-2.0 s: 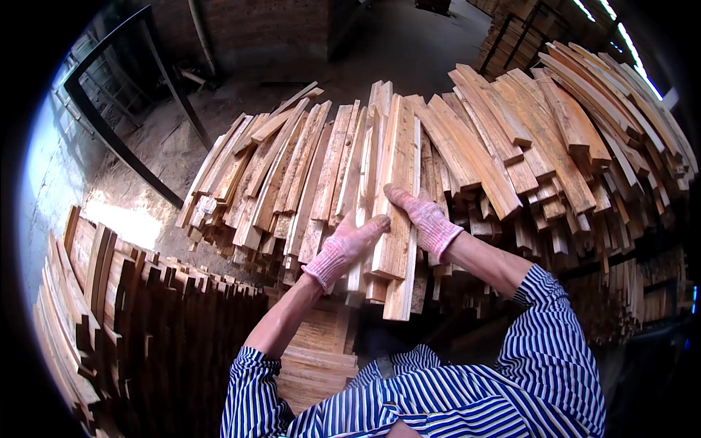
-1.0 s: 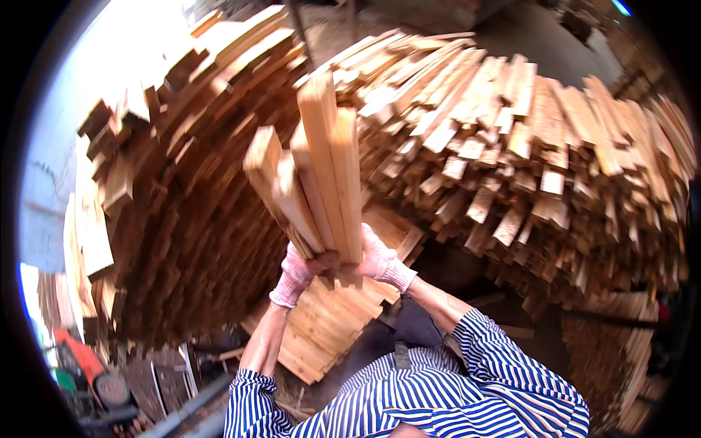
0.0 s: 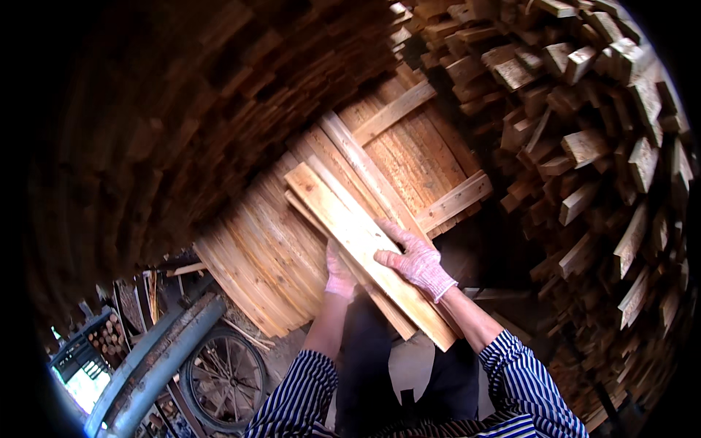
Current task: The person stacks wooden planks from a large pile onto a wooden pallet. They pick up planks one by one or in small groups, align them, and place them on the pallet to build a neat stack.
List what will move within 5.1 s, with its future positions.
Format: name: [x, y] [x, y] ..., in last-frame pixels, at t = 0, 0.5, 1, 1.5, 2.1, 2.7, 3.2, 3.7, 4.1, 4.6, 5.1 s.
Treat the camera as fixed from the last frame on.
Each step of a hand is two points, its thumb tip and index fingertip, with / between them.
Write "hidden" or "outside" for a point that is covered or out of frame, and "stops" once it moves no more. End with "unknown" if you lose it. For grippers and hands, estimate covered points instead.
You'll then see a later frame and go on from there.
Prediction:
bundle of wooden planks: [367, 252] [363, 226] [359, 210] [366, 201] [377, 188] [389, 180] [402, 185] stops
left hand: [332, 236]/[353, 220] [335, 223]/[355, 211] [339, 199]/[359, 194] [348, 190]/[362, 191] [362, 179]/[380, 181] [388, 208]/[348, 162] [417, 130]/[395, 112] [670, 128]/[648, 68] unknown
right hand: [372, 256]/[379, 219] [390, 238]/[387, 206] [375, 210]/[385, 176] [418, 168]/[431, 136] [389, 223]/[400, 182] [416, 168]/[418, 146] [455, 259]/[475, 230] [568, 322]/[588, 274] unknown

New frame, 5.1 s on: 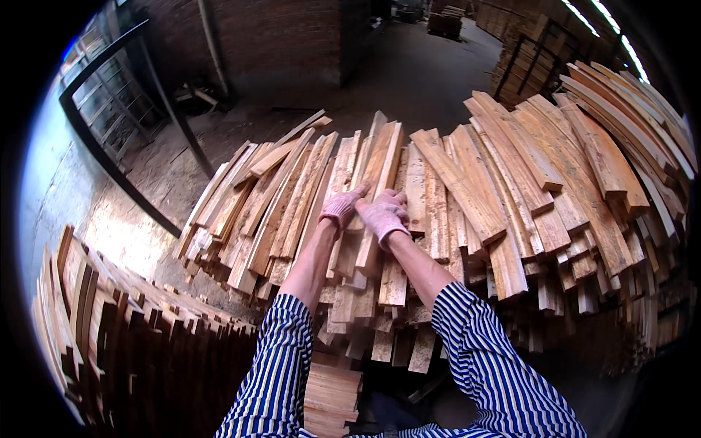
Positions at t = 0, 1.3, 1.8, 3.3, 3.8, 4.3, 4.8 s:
bundle of wooden planks: [370, 186] [312, 343] [283, 434] [317, 407] [316, 403] [306, 348] [313, 340]
left hand: [365, 185]/[359, 195] [312, 427]/[295, 393] [294, 437]/[284, 422] [295, 407]/[299, 405] [294, 399]/[306, 396] stops
right hand: [359, 202]/[394, 195] [329, 413]/[315, 406] [298, 429]/[285, 409] [311, 354]/[320, 340] [322, 411]/[318, 394] [325, 362]/[315, 346] [330, 348]/[323, 334]

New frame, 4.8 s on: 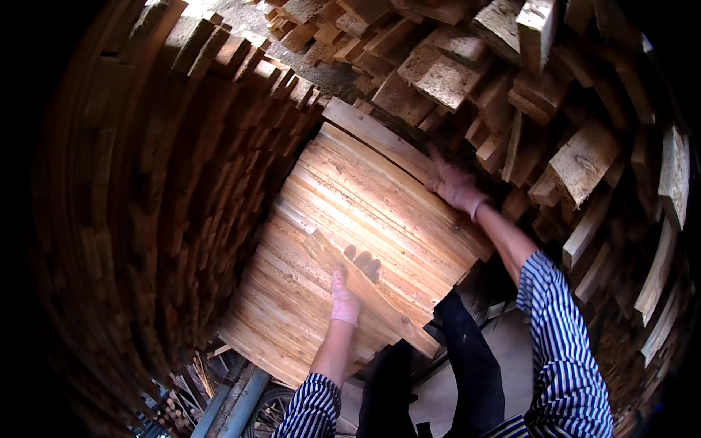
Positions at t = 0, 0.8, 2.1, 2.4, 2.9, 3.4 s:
bundle of wooden planks: [400, 159] [411, 172] stops
pale wooden plank: [372, 293] [431, 300] [435, 326] [456, 350] [445, 382] [321, 392]
thin wooden plank: [523, 295] [523, 295] [531, 299] [510, 366] [457, 375] [325, 364]
left hand: [336, 263]/[351, 249] [458, 282]/[434, 261] [422, 352]/[413, 342] [459, 366]/[449, 363] [455, 410]/[460, 392] [290, 384]/[309, 356]
right hand: [428, 185]/[425, 154] [409, 337]/[421, 302] [501, 299]/[501, 308] [471, 394]/[464, 388] outside/[459, 428] [413, 414]/[394, 374]

